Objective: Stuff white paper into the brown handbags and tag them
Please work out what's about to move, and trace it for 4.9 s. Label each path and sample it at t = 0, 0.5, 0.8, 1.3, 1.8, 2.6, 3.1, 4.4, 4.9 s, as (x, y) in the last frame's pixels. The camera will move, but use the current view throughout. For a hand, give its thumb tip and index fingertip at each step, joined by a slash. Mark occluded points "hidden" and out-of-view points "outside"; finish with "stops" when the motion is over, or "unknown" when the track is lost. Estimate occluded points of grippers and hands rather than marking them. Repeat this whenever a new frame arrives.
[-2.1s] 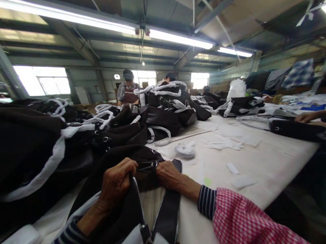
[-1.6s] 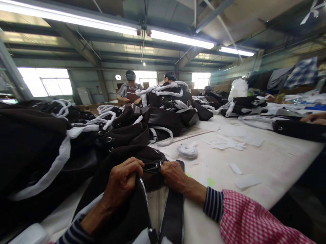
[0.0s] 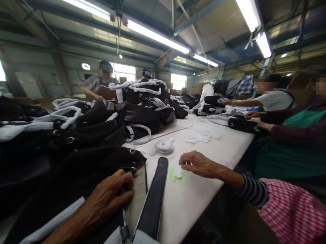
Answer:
small green tag: (182, 178) (182, 178) (183, 174) (163, 174) (140, 173) (140, 178) (141, 175) hidden hidden
left hand: (131, 190)/(130, 193) (126, 195)/(130, 196) (129, 193)/(128, 199) (127, 189)/(125, 198) (124, 187)/(134, 186) (122, 178)/(134, 180) (120, 179)/(132, 181) (123, 172)/(124, 179) (124, 172)/(122, 177)
right hand: (182, 168)/(180, 170) (187, 174)/(186, 178) (187, 171)/(186, 177) (185, 158)/(177, 163) (142, 174)/(142, 174) (138, 175)/(139, 177) (139, 174)/(140, 175) (131, 174)/(133, 176) (127, 177)/(130, 177)

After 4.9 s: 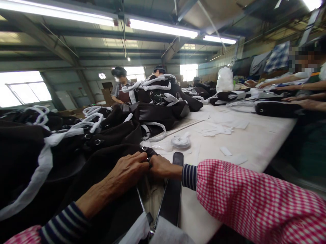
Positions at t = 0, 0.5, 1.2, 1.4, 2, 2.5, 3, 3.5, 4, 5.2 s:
dark brown handbag: (120, 193) (121, 196) (127, 179) (128, 175) (120, 205) (118, 208) (117, 187) (115, 187) (116, 184) (120, 186)
left hand: (144, 168)/(144, 173) (144, 182)/(145, 184) (150, 185)/(153, 186) (147, 186)/(151, 184) (149, 195)/(154, 185) (145, 190)/(149, 187) (151, 196)/(151, 194) (150, 197)/(152, 194) (150, 189)/(153, 190) (149, 188)/(151, 188)
right hand: (148, 173)/(151, 173) (159, 175)/(157, 176) (155, 196)/(157, 191) (154, 194)/(157, 191) (154, 200)/(153, 191) (154, 199)/(153, 190) (152, 200)/(154, 194) (155, 197)/(156, 194) (158, 187)/(153, 189) (181, 154)/(182, 157)

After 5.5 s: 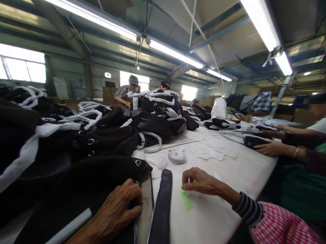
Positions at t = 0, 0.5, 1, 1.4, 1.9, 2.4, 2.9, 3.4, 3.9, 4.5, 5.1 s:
dark brown handbag: (102, 202) (101, 204) (101, 214) (102, 212) (104, 207) (109, 192) (109, 190) (106, 197) (104, 210) (100, 207) (101, 213)
coiled white-wrapped strap with metal clasps: (177, 157) (177, 157) (177, 157) (177, 157) (177, 157) (177, 157) (174, 155) (178, 154) (169, 220) (172, 218) (165, 220)
left hand: (137, 206)/(138, 208) (141, 197)/(137, 206) (141, 195)/(137, 205) (140, 195)/(137, 205) (141, 196)/(136, 206) (141, 200)/(136, 207) (140, 202)/(137, 208) (141, 200)/(138, 208) (142, 202)/(138, 209) (142, 204)/(141, 208) (142, 197)/(143, 205)
right hand: (184, 186)/(185, 186) (169, 169)/(167, 170) (174, 178)/(174, 181) (190, 175)/(190, 178) (165, 215)/(165, 219) (189, 167)/(188, 167) (180, 166)/(178, 167) (175, 159)/(174, 159) outside (171, 182)/(171, 184) (157, 188)/(156, 189)

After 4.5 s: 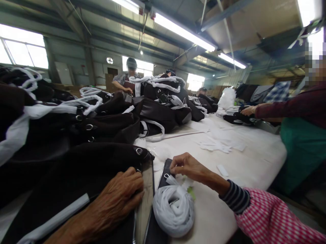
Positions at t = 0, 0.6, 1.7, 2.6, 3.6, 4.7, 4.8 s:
dark brown handbag: (99, 193) (99, 200) (101, 203) (98, 205) stops
coiled white-wrapped strap with metal clasps: (174, 210) (167, 211) (167, 218) (164, 215) (163, 215) stops
left hand: (143, 192)/(141, 196) (143, 186)/(143, 194) (144, 188)/(139, 197) (142, 185)/(137, 193) (143, 190)/(143, 195) (144, 187)/(142, 194) (144, 187)/(141, 195)
right hand: (173, 172)/(173, 174) (158, 178)/(158, 179) (153, 187)/(155, 189) (149, 183)/(151, 184) (146, 187)/(152, 187) (163, 198)/(169, 198) (165, 197)/(171, 197)

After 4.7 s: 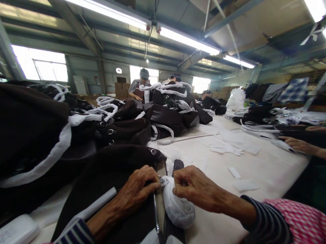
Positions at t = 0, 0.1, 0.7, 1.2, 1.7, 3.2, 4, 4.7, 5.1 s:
right hand: (179, 193)/(185, 193) (180, 192)/(186, 192) (179, 193)/(182, 193) (175, 195)/(182, 193) (172, 189)/(178, 190) (170, 199)/(179, 199) (166, 189)/(176, 189) (160, 180)/(160, 178) (160, 171)/(164, 175)

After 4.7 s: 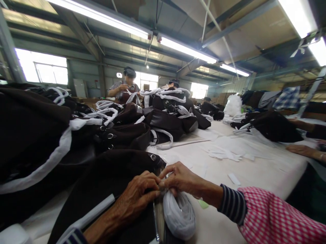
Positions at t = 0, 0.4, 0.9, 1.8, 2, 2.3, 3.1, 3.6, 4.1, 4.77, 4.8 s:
dark brown handbag: (121, 198) (121, 201) (123, 204) (124, 205) (124, 205) (123, 205) (124, 207) stops
coiled white-wrapped strap with metal clasps: (179, 213) (179, 214) (182, 206) (187, 231) (187, 229) (187, 230) (190, 238) (192, 239) (192, 232) stops
left hand: (162, 193)/(161, 200) (160, 191)/(160, 199) (159, 191)/(157, 198) (156, 195)/(158, 200) (158, 193)/(157, 199) (159, 193)/(159, 199) (159, 192)/(156, 200) (158, 192)/(159, 196) (157, 189)/(158, 193) (158, 184)/(155, 191) (159, 184)/(155, 191)
right hand: (160, 186)/(160, 184) (160, 177)/(164, 181) (173, 171)/(178, 176) (155, 208)/(161, 209) (153, 209)/(162, 211) (158, 211)/(163, 213) (157, 213)/(161, 216) (162, 204)/(155, 205) (163, 198)/(165, 201) (163, 204)/(168, 205) (163, 204)/(168, 205)

